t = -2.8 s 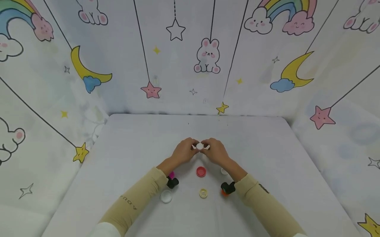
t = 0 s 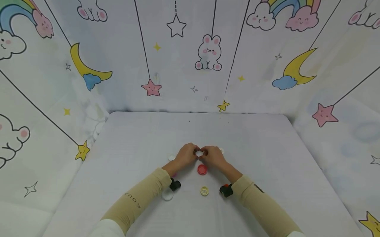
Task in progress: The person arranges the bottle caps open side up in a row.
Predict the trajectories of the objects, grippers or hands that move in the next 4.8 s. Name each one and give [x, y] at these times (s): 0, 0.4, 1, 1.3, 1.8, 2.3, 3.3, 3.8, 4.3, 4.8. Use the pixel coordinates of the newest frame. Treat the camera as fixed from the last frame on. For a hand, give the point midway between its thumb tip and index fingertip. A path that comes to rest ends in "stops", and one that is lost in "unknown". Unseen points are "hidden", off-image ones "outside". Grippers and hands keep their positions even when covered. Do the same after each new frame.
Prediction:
white bottle cap with inner ring: [222, 151] [222, 151] [222, 151] [222, 151] [222, 151] [223, 149] [225, 141] stops
left hand: [199, 155] [199, 155] [212, 149] [219, 150] [219, 153] [222, 149] [226, 142] stops
right hand: [201, 155] [201, 155] [220, 146] [227, 150] [224, 153] [224, 151] [227, 142] stops

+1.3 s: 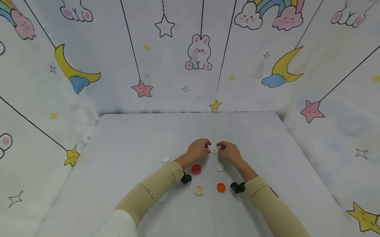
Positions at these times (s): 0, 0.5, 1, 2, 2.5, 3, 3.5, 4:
white bottle cap with inner ring: [214, 151] [214, 151] [215, 148] [217, 140] [217, 140] [218, 139] [217, 140] [215, 151]
left hand: [211, 149] [212, 152] [215, 148] [218, 141] [218, 138] [217, 140] [217, 141] [215, 151]
right hand: [220, 149] [217, 152] [217, 150] [219, 141] [221, 139] [219, 140] [219, 141] [217, 152]

